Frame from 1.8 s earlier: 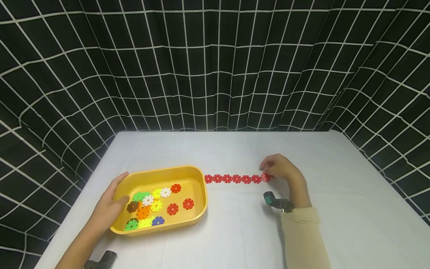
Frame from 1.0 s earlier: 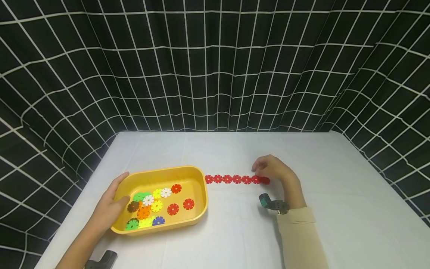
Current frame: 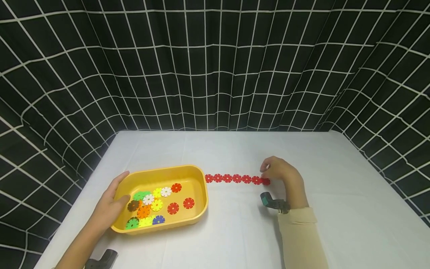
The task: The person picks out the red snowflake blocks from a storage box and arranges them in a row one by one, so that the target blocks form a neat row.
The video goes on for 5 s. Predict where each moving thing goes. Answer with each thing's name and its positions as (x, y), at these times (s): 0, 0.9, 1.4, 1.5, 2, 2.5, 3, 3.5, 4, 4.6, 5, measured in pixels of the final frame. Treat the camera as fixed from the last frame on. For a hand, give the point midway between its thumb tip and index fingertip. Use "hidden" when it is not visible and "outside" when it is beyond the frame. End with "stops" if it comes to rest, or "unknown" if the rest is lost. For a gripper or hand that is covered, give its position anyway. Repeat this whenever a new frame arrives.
right hand: (266, 176) (234, 167) (245, 172) (252, 173) (265, 169) (264, 174) (260, 167) (196, 183) (178, 207) (180, 204) (183, 209)

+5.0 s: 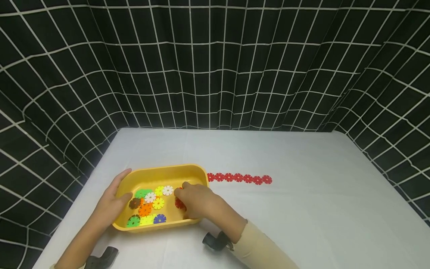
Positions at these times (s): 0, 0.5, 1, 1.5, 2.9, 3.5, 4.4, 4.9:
red snowflake block: (179, 190) (178, 191) (178, 192) hidden hidden (181, 203) (246, 174) (252, 173)
right hand: (185, 208) (185, 208) (182, 210) (183, 210) (186, 210) (189, 210) (252, 178) (259, 177)

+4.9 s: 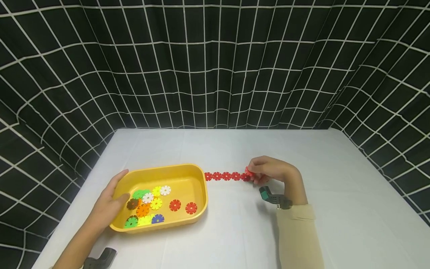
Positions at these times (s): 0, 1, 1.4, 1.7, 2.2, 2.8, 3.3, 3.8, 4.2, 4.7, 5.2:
red snowflake block: (249, 172) (273, 171) (276, 175) stops
right hand: (256, 175) (279, 174) (284, 178) (282, 179) (280, 177) (223, 169) (182, 211) (185, 209) (184, 202) (184, 211) (184, 212)

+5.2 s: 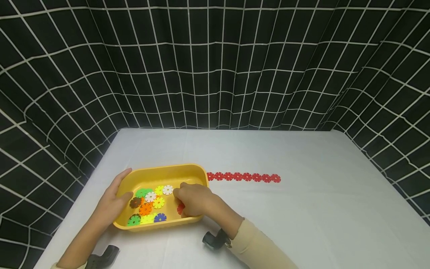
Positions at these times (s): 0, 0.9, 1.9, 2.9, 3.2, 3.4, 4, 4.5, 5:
red snowflake block: (181, 208) (181, 206) (186, 196) (194, 186) (203, 179) (213, 175) (244, 167) (266, 167) (285, 173)
right hand: (186, 211) (187, 207) (190, 194) (200, 182) (209, 176) (218, 172) (250, 164) (272, 164) (291, 171)

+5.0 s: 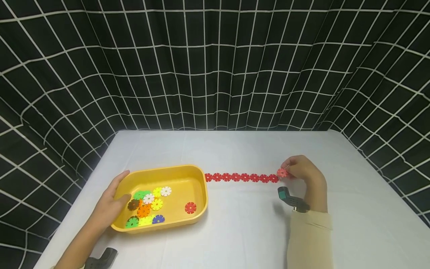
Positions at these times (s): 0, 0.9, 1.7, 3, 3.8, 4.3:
red snowflake block: (190, 208) (190, 208) (190, 208) hidden (181, 203) (182, 203)
right hand: (288, 171) (288, 175) (245, 159) (190, 207) stops

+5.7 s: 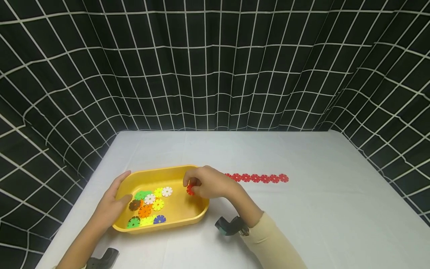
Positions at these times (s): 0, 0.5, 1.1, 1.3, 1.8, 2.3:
red snowflake block: (191, 190) (198, 181) (213, 174) (220, 172) (244, 158) (271, 156)
right hand: (194, 190) (201, 181) (215, 172) (222, 170) (245, 156) (274, 152)

